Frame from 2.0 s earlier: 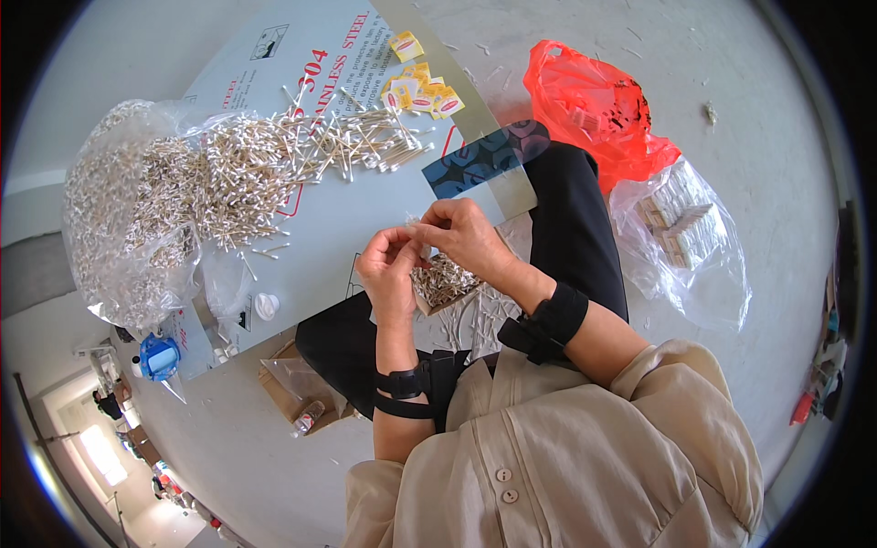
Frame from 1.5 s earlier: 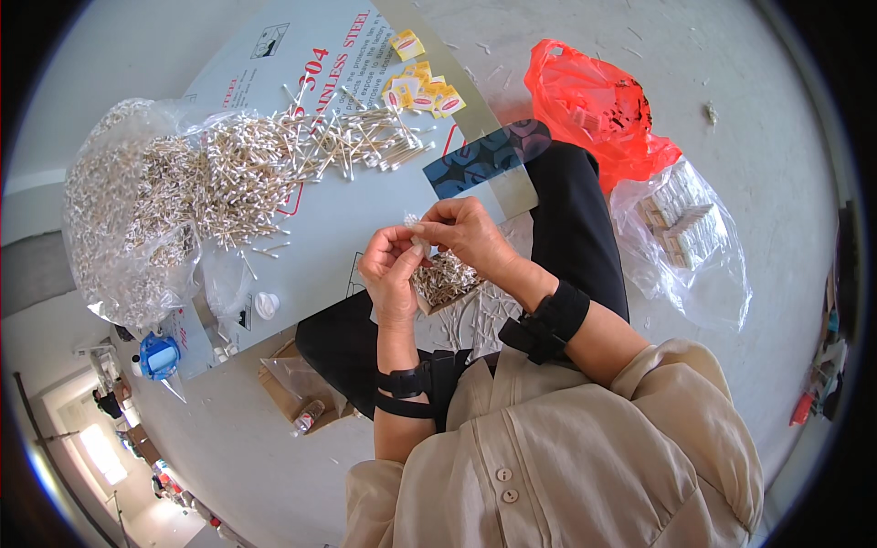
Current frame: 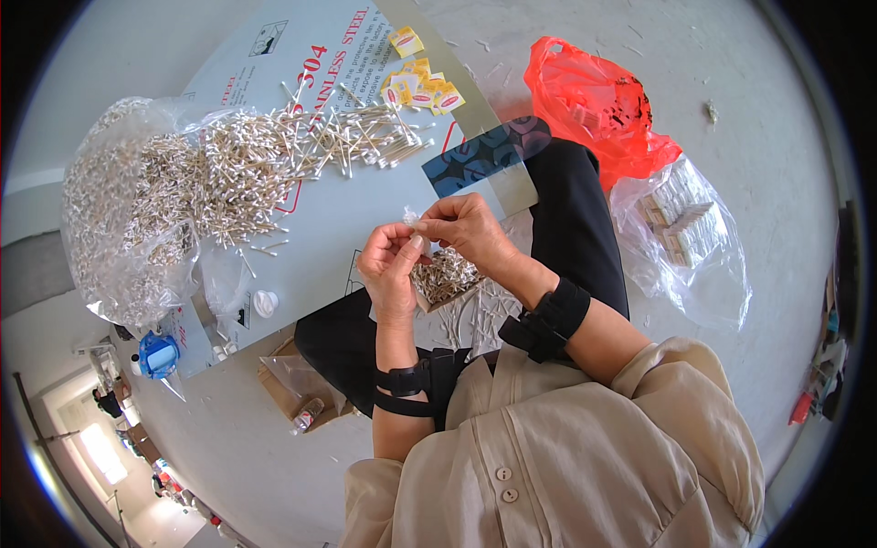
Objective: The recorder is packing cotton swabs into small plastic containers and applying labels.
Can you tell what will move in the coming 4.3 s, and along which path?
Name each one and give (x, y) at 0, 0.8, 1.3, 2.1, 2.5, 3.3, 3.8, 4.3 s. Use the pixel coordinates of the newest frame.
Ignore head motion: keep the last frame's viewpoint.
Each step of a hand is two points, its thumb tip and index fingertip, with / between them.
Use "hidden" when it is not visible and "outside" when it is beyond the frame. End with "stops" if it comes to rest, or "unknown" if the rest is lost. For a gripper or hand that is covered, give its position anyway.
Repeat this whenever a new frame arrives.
left hand: (417, 236)/(413, 230) (425, 239)/(417, 228) (421, 232)/(417, 231) (413, 234)/(416, 234) (381, 241)/(384, 237) (263, 298)/(262, 300) (414, 226)/(411, 238) (410, 231)/(411, 245)
right hand: (417, 225)/(422, 232) (419, 222)/(422, 230) (419, 220)/(421, 229) (417, 220)/(421, 228) (417, 225)/(433, 226) (420, 233)/(428, 228) (422, 248)/(422, 226) (421, 240)/(425, 232)

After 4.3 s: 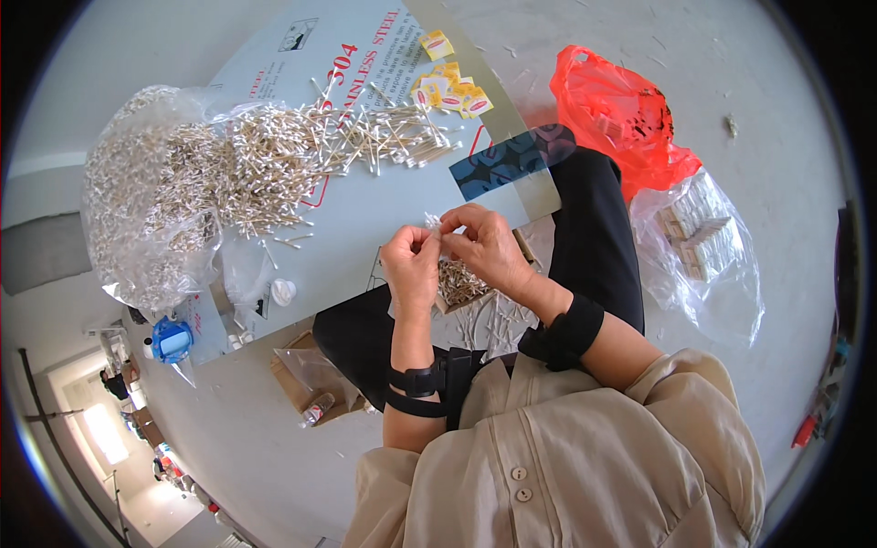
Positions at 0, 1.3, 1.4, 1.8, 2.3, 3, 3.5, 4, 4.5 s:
clear packet of cotton swabs with yellow label: (434, 230) (430, 238) (428, 229) (425, 230) (437, 226) (449, 230) (453, 233) stops
left hand: (435, 231)/(435, 244) (409, 240)/(407, 249) (401, 242)/(400, 251) (389, 243)/(386, 246) (391, 246)/(385, 239) (398, 266)/(395, 244) (406, 270)/(397, 242) (408, 267)/(402, 243) (413, 260)/(397, 239)
right hand: (446, 240)/(449, 233) (438, 216)/(445, 223) (447, 207)/(452, 216) (468, 219)/(444, 192) (488, 227)/(453, 183) (502, 231)/(465, 188) (506, 231)/(470, 193) (507, 234)/(475, 198) (503, 233)/(480, 207)

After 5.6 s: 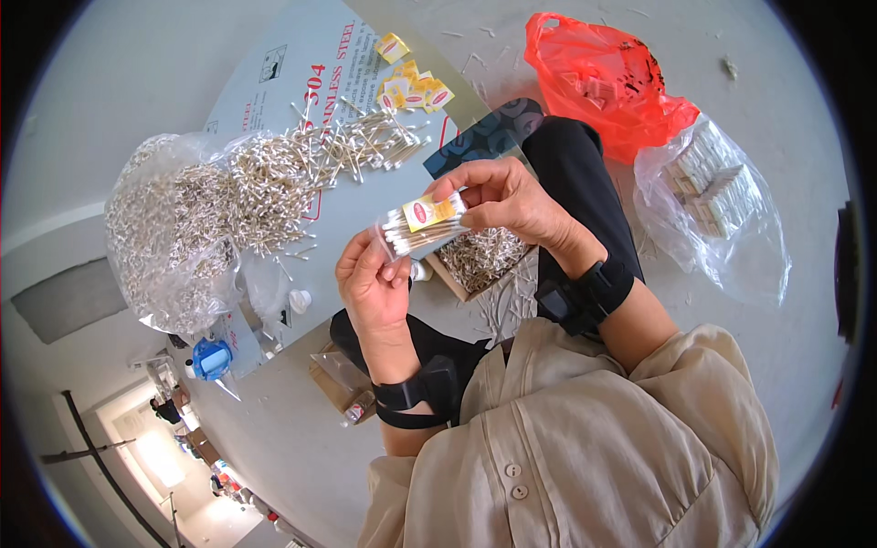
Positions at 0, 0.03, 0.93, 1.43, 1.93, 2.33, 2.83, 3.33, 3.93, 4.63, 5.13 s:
left hand: (373, 245)/(377, 232) (373, 246)/(377, 232) (376, 246)/(380, 243) (379, 245)/(381, 244) (376, 243)/(379, 244) (377, 242)/(381, 249) (381, 249)/(378, 254) (388, 255)/(381, 252) (388, 254)/(384, 244) (394, 249)/(393, 237) (403, 248)/(402, 240)

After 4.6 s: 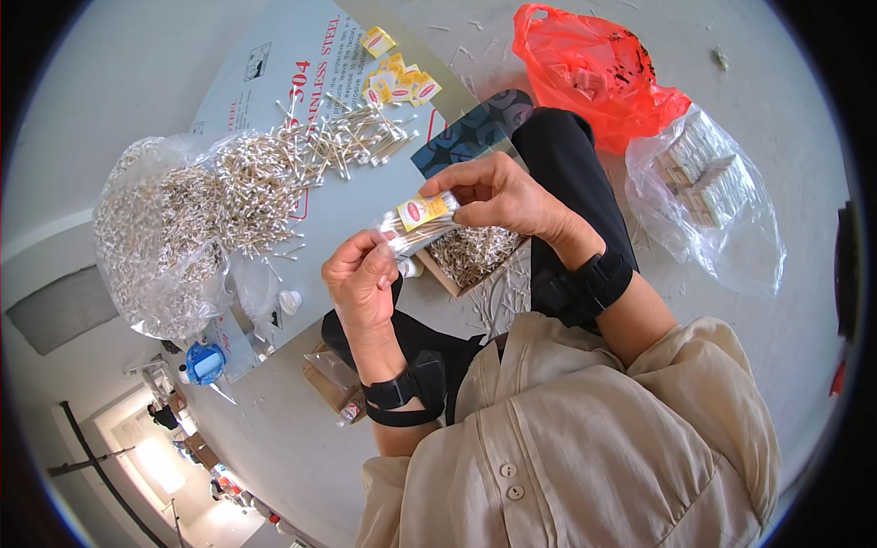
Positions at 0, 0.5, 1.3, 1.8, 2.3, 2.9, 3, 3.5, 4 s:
left hand: (383, 246)/(382, 233) (392, 244)/(391, 237) (389, 244)/(388, 242) (376, 232)/(377, 228) stops

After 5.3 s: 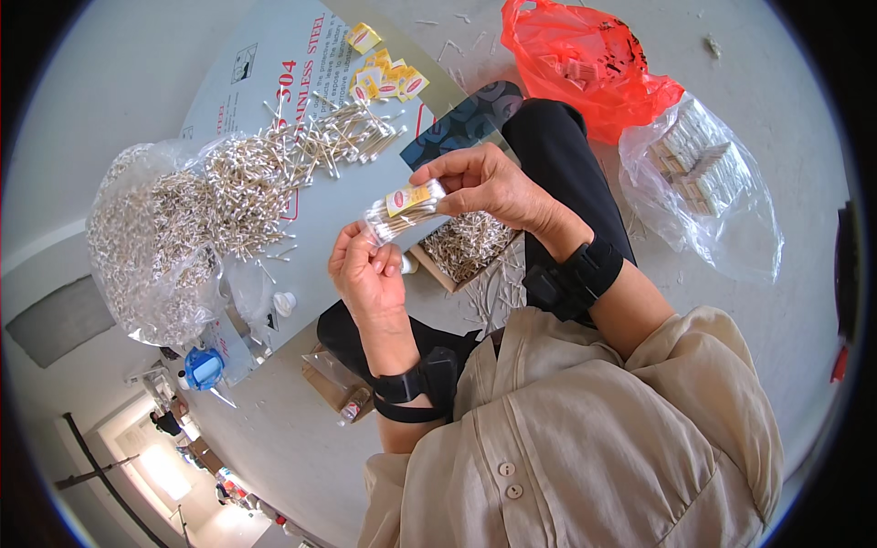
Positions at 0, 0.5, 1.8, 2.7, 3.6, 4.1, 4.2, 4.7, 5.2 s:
clear packet of cotton swabs with yellow label: (404, 211) (404, 211) (426, 191) (424, 186) (429, 179) (429, 179) (429, 179) (425, 182) (420, 182)
single cotton swab: hidden hidden (363, 230) (363, 237) (371, 235) (406, 216) (409, 215) (423, 202) hidden
left hand: (366, 228)/(367, 229) (363, 230)/(365, 227) (337, 242)/(339, 256) (336, 254)/(337, 255) (349, 253)/(348, 256) (387, 232)/(387, 238) (390, 228)/(390, 233) (412, 212)/(410, 218) (414, 202)/(413, 206)
right hand: (443, 210)/(416, 185) (446, 210)/(416, 183) (467, 192)/(436, 166) (408, 204)/(414, 200) (466, 268)/(467, 261) (486, 189)/(475, 153) (477, 186)/(454, 143) (467, 184)/(437, 151) (459, 183)/(437, 151)

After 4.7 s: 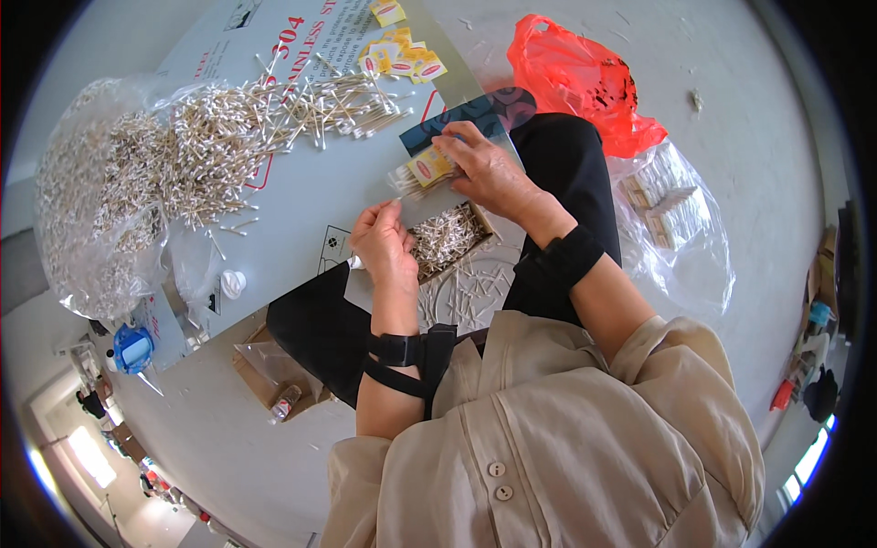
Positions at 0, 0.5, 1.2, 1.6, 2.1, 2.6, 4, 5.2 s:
clear packet of cotton swabs with yellow label: (422, 170) (417, 169) (402, 188) (423, 189) (409, 191) (403, 190) (392, 192) (402, 190)
left hand: (396, 201)/(393, 206) (403, 190)/(400, 193) (377, 181)/(378, 194) (395, 197)/(387, 199) (392, 201)/(391, 199) (402, 195)/(397, 191) (379, 191)/(371, 186) (394, 200)/(385, 189)
right hand: (459, 181)/(438, 142) (452, 179)/(438, 141) (425, 208)/(408, 170) (439, 196)/(410, 144) (435, 188)/(424, 175) (426, 190)/(424, 179) (417, 183)/(422, 175) (422, 182)/(407, 167)

